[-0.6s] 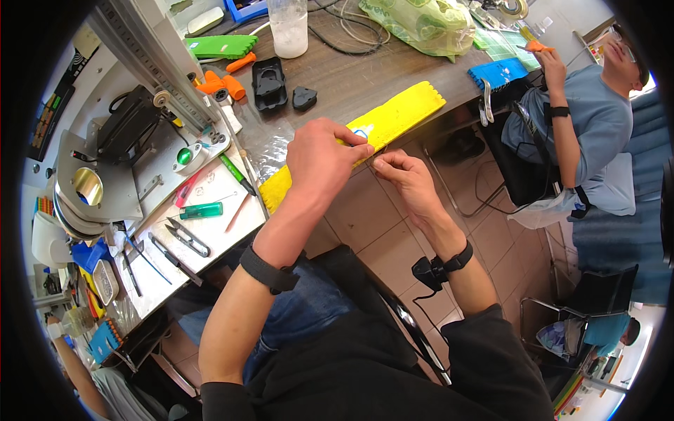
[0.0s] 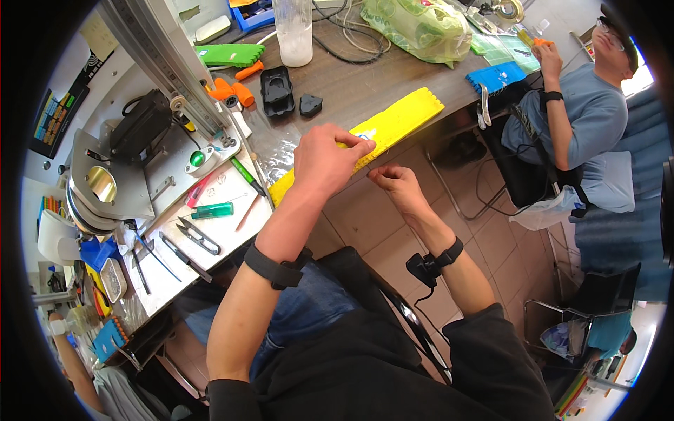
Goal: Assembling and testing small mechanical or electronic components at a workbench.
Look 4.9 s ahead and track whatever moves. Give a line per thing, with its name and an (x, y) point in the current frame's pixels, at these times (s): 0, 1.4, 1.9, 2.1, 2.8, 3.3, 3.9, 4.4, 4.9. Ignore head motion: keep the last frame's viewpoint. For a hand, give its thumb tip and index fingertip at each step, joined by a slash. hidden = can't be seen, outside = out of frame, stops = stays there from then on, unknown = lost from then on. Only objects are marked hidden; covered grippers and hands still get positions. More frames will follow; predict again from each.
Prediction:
thin dark wire piece: (368, 166) (86, 229) (98, 234) (106, 232) (107, 230) (102, 233) (105, 240) (104, 242) (106, 247)
left hand: (367, 147)/(353, 143) (86, 228)/(81, 227) (95, 243)/(92, 242) (66, 237)/(66, 231) (69, 143)/(97, 146) (54, 173)/(72, 158) (128, 274)/(123, 268) (114, 276)/(114, 274) (112, 280)/(112, 277)
right hand: (372, 175)/(369, 177) (118, 259)/(125, 260) (101, 225)/(103, 225) (107, 229)/(109, 232) (104, 228)/(108, 231) (99, 230)/(104, 230) (103, 238)/(107, 238) (101, 240)/(106, 241) (106, 249)/(108, 248)

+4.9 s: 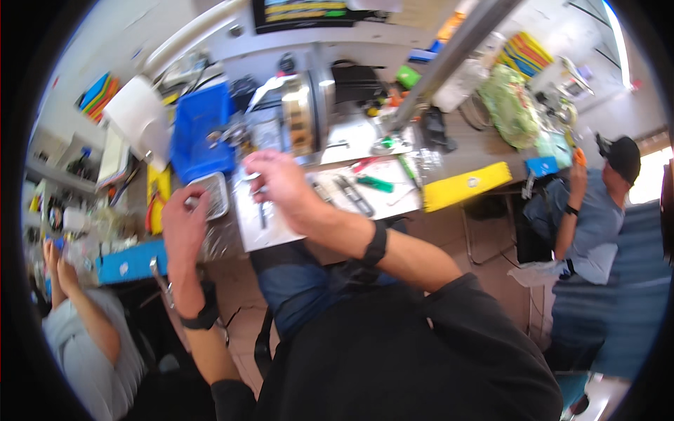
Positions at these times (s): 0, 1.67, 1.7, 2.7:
thin dark wire piece: (244, 161) (236, 190) (237, 188) (243, 181)
tiny metal part: (202, 193) (231, 187) (232, 186) (226, 188)
left hand: (204, 197)/(201, 194) (227, 192)/(227, 185) (228, 192)/(228, 184) (226, 192)/(223, 190)
right hand: (246, 164)/(244, 164) (241, 188)/(236, 191) (241, 188)/(237, 191) (248, 177)/(246, 184)

